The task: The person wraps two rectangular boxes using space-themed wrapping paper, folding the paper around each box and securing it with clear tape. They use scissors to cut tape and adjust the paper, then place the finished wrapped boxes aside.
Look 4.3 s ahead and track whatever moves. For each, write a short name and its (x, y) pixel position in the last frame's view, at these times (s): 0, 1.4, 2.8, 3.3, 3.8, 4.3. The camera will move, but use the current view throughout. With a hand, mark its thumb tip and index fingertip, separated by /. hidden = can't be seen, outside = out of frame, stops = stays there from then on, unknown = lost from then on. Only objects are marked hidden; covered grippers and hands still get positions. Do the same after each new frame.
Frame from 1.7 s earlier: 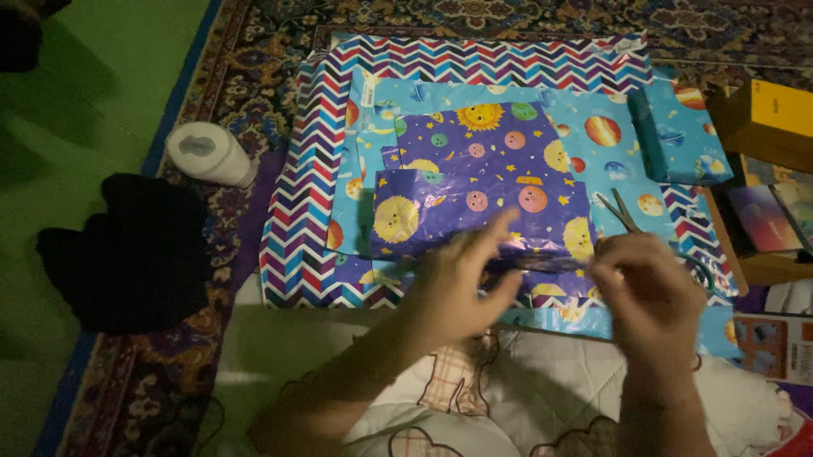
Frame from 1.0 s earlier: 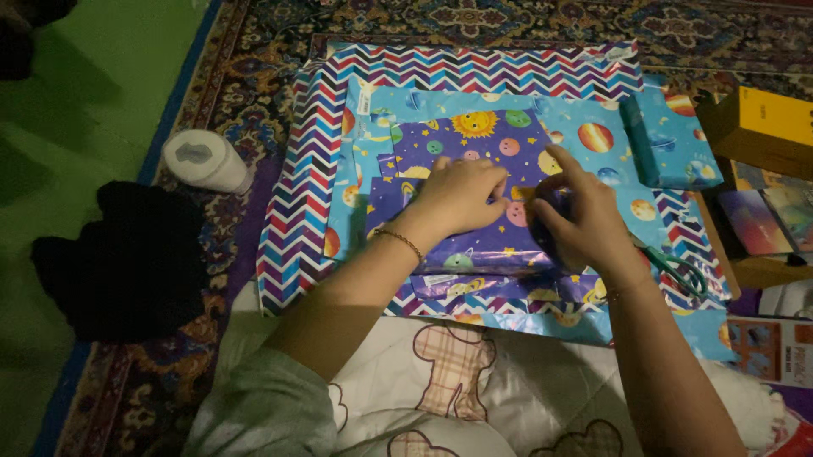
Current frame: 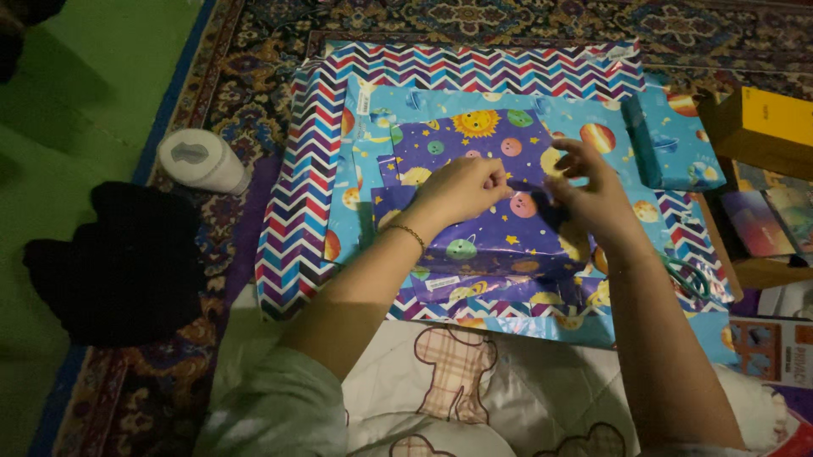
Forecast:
left hand: (510, 193)/(495, 189) (499, 188)/(497, 178) (498, 188)/(495, 177) (502, 190)/(513, 183) (500, 187)/(509, 188) (500, 189)/(508, 188)
right hand: (550, 183)/(553, 151) (541, 182)/(537, 185) (544, 182)/(538, 185) (541, 182)/(535, 186) (543, 190)/(558, 185) (561, 197)/(552, 180)

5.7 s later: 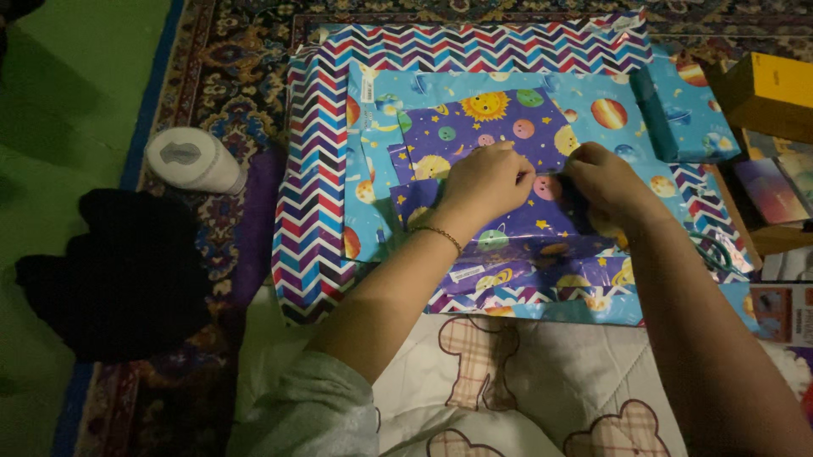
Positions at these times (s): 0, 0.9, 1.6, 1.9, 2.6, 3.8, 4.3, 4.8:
box in purple space-themed paper: (498, 215) (498, 215) (502, 216) (513, 217) (521, 215) stops
clear tape roll with yellow core: hidden hidden hidden (636, 240) (616, 262) (570, 272) (565, 285) (565, 285)
left hand: (527, 177)/(524, 179) (526, 174)/(521, 178) (493, 178)/(475, 178) (511, 184)/(512, 170) (643, 288)/(643, 248) (577, 290)/(576, 303) (569, 294)/(566, 308) (574, 292)/(561, 300)
right hand: (566, 167)/(568, 162) (564, 176)/(556, 181) (572, 175)/(557, 177) (649, 214)/(646, 200) (664, 279)/(645, 257) (600, 280)/(588, 259) (593, 293)/(586, 277) (575, 304)/(577, 280)

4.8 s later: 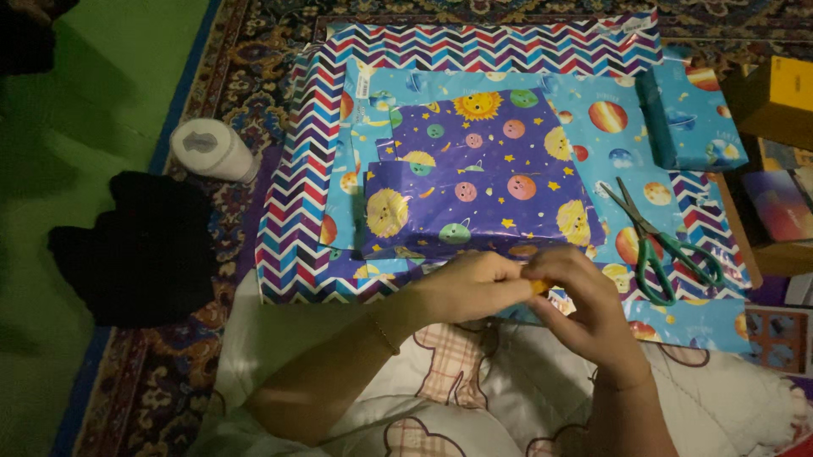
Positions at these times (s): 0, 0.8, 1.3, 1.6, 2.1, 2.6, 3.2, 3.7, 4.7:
clear tape roll with yellow core: (539, 286) (537, 285) (541, 292) (538, 288) (541, 290) (541, 290) (547, 302) (550, 309) (541, 311)
left hand: (529, 289)/(522, 298) (528, 288)/(521, 303) (529, 296)/(527, 321) (530, 297)/(518, 316) (527, 303)/(520, 322) (526, 304)/(517, 321) (552, 320)/(542, 308) (562, 326)/(544, 320) (548, 317)/(537, 315)
right hand: (531, 302)/(532, 278) (539, 296)/(533, 277) (559, 296)/(552, 279) (552, 294)/(546, 278) (559, 292)/(551, 276) (557, 293)/(550, 277) (565, 306)/(556, 290) (598, 309)/(564, 298) (570, 304)/(557, 290)

